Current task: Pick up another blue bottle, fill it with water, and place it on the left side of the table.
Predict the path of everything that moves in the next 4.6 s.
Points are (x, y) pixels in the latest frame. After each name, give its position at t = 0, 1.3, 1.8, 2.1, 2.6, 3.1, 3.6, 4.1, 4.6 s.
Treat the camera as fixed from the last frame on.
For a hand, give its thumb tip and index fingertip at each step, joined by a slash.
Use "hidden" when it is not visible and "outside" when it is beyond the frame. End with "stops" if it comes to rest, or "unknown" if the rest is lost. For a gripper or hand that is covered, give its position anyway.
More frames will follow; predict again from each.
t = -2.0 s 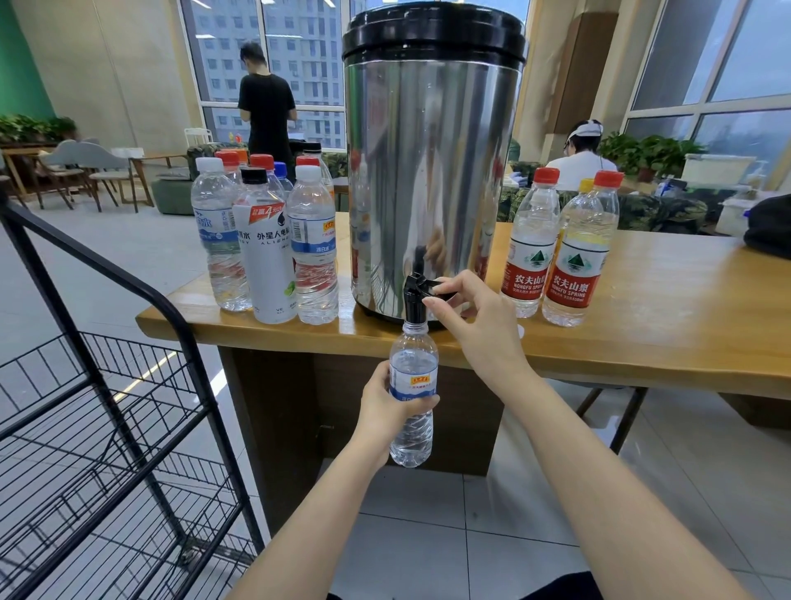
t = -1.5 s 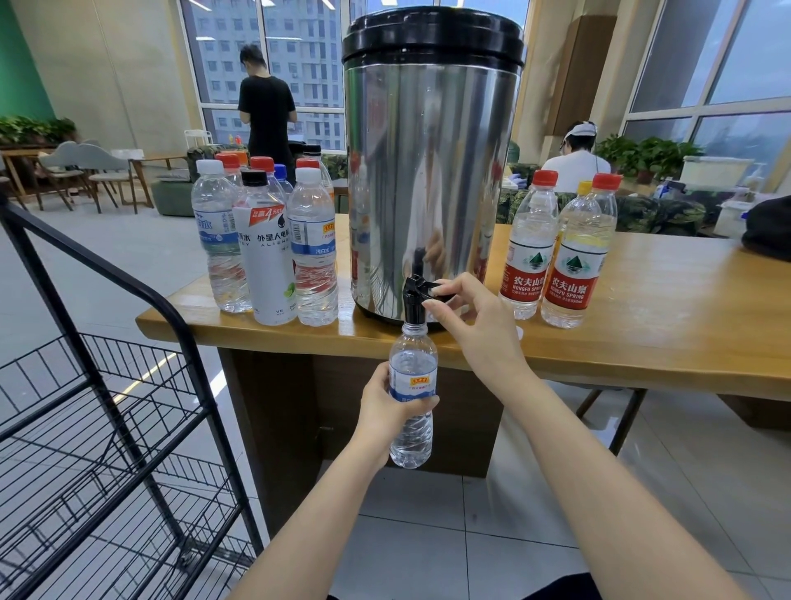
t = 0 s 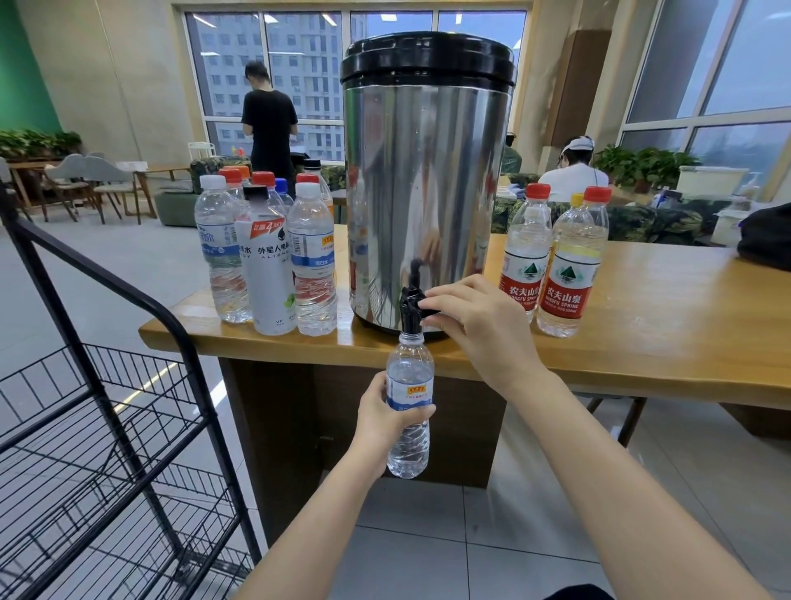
clear water bottle with blue and yellow label: (409, 405) (410, 418) (436, 447) (448, 453) (444, 460) (462, 474) (468, 460) (496, 429) (520, 281)
black dispenser tap lever: (418, 298) (412, 274) stops
white bottle cap: hidden (500, 346) (469, 339) (472, 365) (469, 370) hidden hidden hidden (525, 201)
left hand: (433, 408)/(405, 373) (436, 427)/(408, 389) (465, 465)/(441, 417) (478, 468)/(452, 414) (473, 476)/(453, 421) (487, 492)/(480, 435) (496, 471)/(477, 420) (532, 464)/(499, 374) (556, 300)/(517, 264)
right hand: (432, 317)/(426, 299) (497, 344)/(496, 330) (475, 343)/(450, 324) (481, 368)/(451, 354) (464, 367)/(457, 363) (472, 363)/(512, 385) (477, 358)/(502, 383) (518, 325)/(532, 357) (579, 285)/(609, 277)

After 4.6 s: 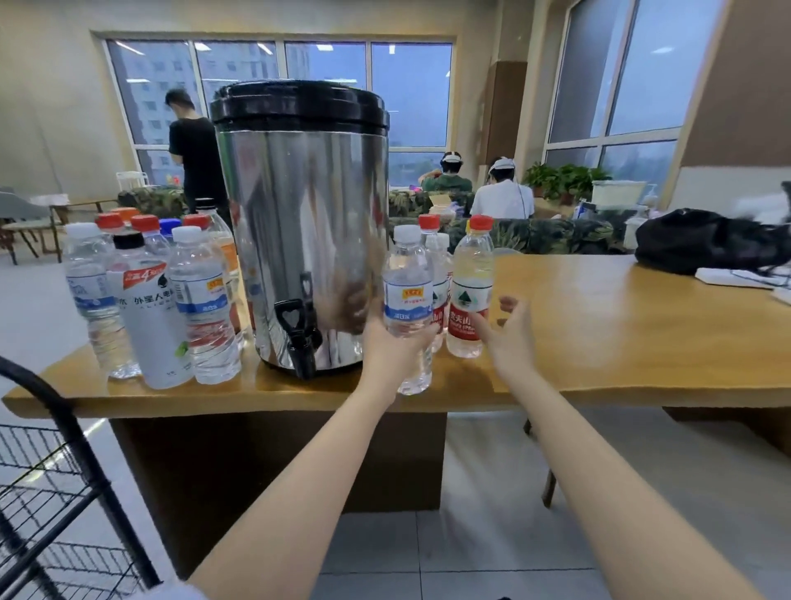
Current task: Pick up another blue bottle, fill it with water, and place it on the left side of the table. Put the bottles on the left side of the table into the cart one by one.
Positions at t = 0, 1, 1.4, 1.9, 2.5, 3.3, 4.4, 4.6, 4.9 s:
clear water bottle with blue and yellow label: (408, 312) (375, 325) outside outside outside outside outside stops
white bottle cap: (407, 234) (373, 233) outside outside outside outside hidden hidden hidden
red-capped water bottle with red label: (471, 291) (432, 316) (107, 354) outside outside outside stops
left hand: (442, 328)/(405, 295) (406, 352)/(358, 307) (45, 449)/outside outside outside outside (169, 337)/(127, 320) (177, 332)/(125, 320) (179, 336)/(121, 324)
right hand: (469, 309)/(497, 299) (406, 378)/(425, 326) (57, 482)/(114, 384) outside outside outside (173, 342)/(226, 295) (181, 337)/(224, 298) (179, 338)/(223, 298)

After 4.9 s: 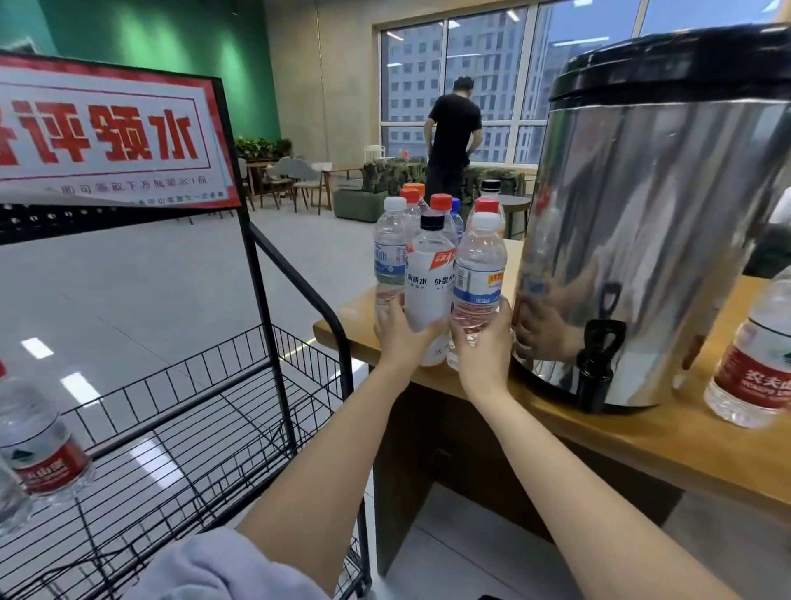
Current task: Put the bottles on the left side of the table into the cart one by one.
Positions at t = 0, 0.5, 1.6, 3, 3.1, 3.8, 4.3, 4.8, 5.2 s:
white drink bottle with black cap: (430, 291) (368, 291) (109, 397) stops
clear water bottle with blue and yellow label: (477, 291) (423, 292) (162, 372) stops
white-capped water bottle with blue label: (392, 265) (392, 265) (392, 265) (392, 265) (392, 265) (388, 272) (255, 254) (215, 341) (214, 346)
red-capped water bottle with red label: (487, 208) (487, 208) (487, 208) (487, 208) (487, 208) (469, 272) (328, 259) (249, 314) (249, 328)
left hand: (448, 317)/(400, 291) (395, 324)/(352, 300) (147, 411)/(89, 413) (393, 293)/(353, 276) (406, 286)/(359, 270) (411, 294)/(379, 277) (285, 288)/(248, 276) (231, 357)/(203, 352) (227, 365)/(202, 357)
right hand: (447, 319)/(492, 289) (394, 326)/(435, 283) (149, 409)/(170, 371) (418, 314)/(467, 273) (435, 307)/(490, 271) (440, 305)/(490, 283) (299, 311)/(338, 275) (240, 349)/(263, 321) (241, 364)/(261, 335)

